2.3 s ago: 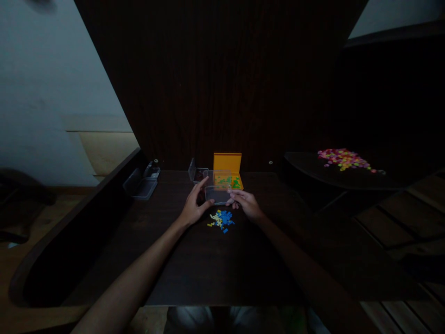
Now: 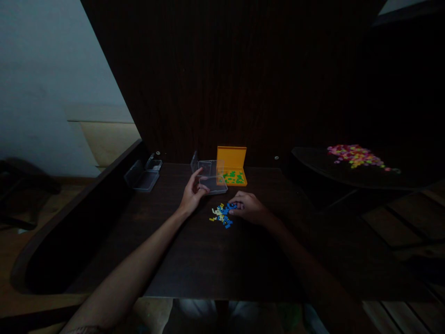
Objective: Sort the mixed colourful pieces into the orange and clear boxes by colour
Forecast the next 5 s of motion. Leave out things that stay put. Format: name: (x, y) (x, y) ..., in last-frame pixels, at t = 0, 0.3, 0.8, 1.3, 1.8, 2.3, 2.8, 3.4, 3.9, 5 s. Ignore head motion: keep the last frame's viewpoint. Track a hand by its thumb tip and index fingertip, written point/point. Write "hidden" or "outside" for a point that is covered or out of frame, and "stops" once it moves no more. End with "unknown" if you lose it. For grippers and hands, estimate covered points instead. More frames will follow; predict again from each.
pinch of small blue pieces: (233, 207) (235, 206) (241, 203) (242, 201) (243, 200) (244, 200) (243, 202) (232, 188) (218, 184) (214, 185)
left hand: (207, 190)/(202, 169) (207, 189)/(202, 169) (208, 190)/(202, 169) (214, 192)/(204, 170) (213, 192)/(204, 170) (213, 192)/(204, 170) (213, 192)/(205, 170) (218, 195)/(210, 172) (216, 194)/(209, 172) (213, 192)/(206, 171)
right hand: (230, 213)/(227, 206) (231, 212)/(229, 207) (240, 204)/(235, 203) (243, 202)/(237, 202) (246, 204)/(240, 202) (246, 203)/(241, 204) (245, 203)/(239, 205) (229, 189)/(225, 188) (221, 185)/(216, 186) (237, 217)/(230, 210)

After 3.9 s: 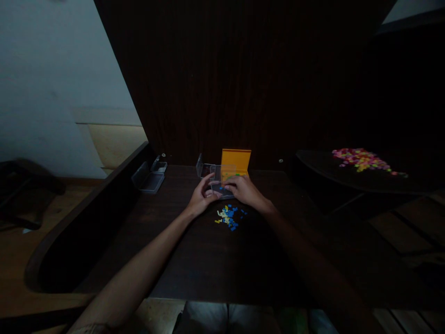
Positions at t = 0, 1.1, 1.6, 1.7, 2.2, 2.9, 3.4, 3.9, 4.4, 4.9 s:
right hand: (226, 188)/(221, 188) (242, 219)/(235, 212) (240, 224)/(232, 209) (237, 226)/(228, 205) (234, 224)/(227, 211) (231, 227)/(225, 210) (231, 227)/(225, 210) (228, 227)/(223, 209) (230, 226)/(226, 213) (233, 225)/(230, 216)

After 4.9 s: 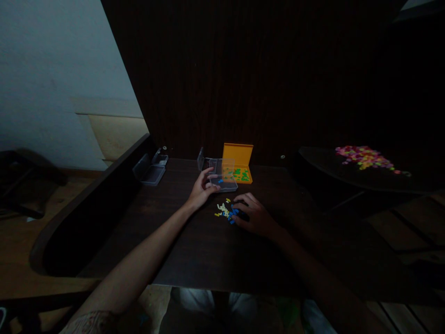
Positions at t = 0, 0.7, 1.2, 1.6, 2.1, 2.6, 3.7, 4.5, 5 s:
right hand: (232, 218)/(230, 209) (236, 222)/(232, 209) (237, 223)/(233, 211) (237, 221)/(236, 213) (235, 226)/(229, 214) (235, 229)/(229, 216) (228, 230)/(226, 215) (227, 236)/(225, 227) (236, 226)/(236, 222)

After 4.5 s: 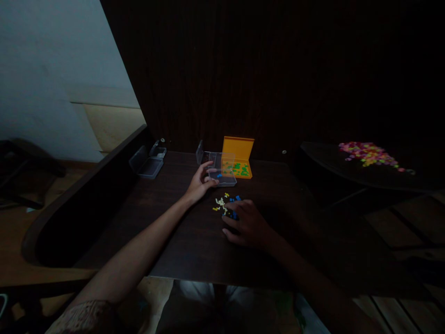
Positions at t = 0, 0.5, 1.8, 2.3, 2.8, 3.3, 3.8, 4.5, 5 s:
pile of small blue pieces: (236, 205) (237, 206) (240, 207) stops
right hand: (225, 230)/(223, 221) (234, 221)/(234, 217) (237, 215)/(233, 198) (236, 219)/(230, 197) (238, 215)/(230, 210) (245, 217)/(239, 200) (248, 209)/(240, 200) (250, 205)/(247, 207) (251, 206)/(249, 207)

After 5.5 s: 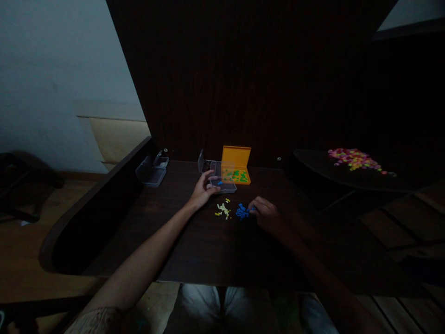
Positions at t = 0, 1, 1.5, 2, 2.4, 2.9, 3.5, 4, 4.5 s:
pinch of small blue pieces: (252, 212) (228, 182) (225, 185) (227, 188) stops
right hand: (252, 209)/(250, 213) (229, 184)/(227, 184) (227, 181)/(224, 183) (228, 183)/(226, 183) (227, 186)/(224, 185) (223, 188)/(221, 187) (221, 187)/(222, 184) (257, 217)/(251, 206) (246, 215)/(237, 207)

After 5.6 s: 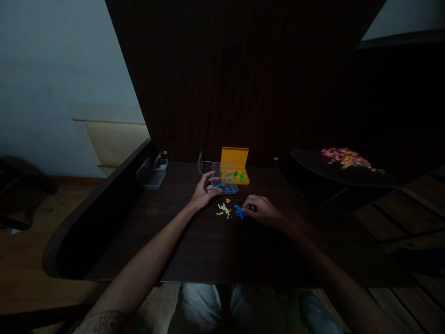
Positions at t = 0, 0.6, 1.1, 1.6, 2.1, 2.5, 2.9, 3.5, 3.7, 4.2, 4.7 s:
right hand: (243, 209)/(244, 212) (235, 184)/(230, 184) (230, 184)/(223, 184) (236, 184)/(233, 185) (234, 187)/(233, 188) (235, 183)/(229, 185) (237, 183)/(233, 183) (249, 220)/(241, 206) (248, 219)/(239, 206) (252, 218)/(245, 213) (251, 214)/(245, 212)

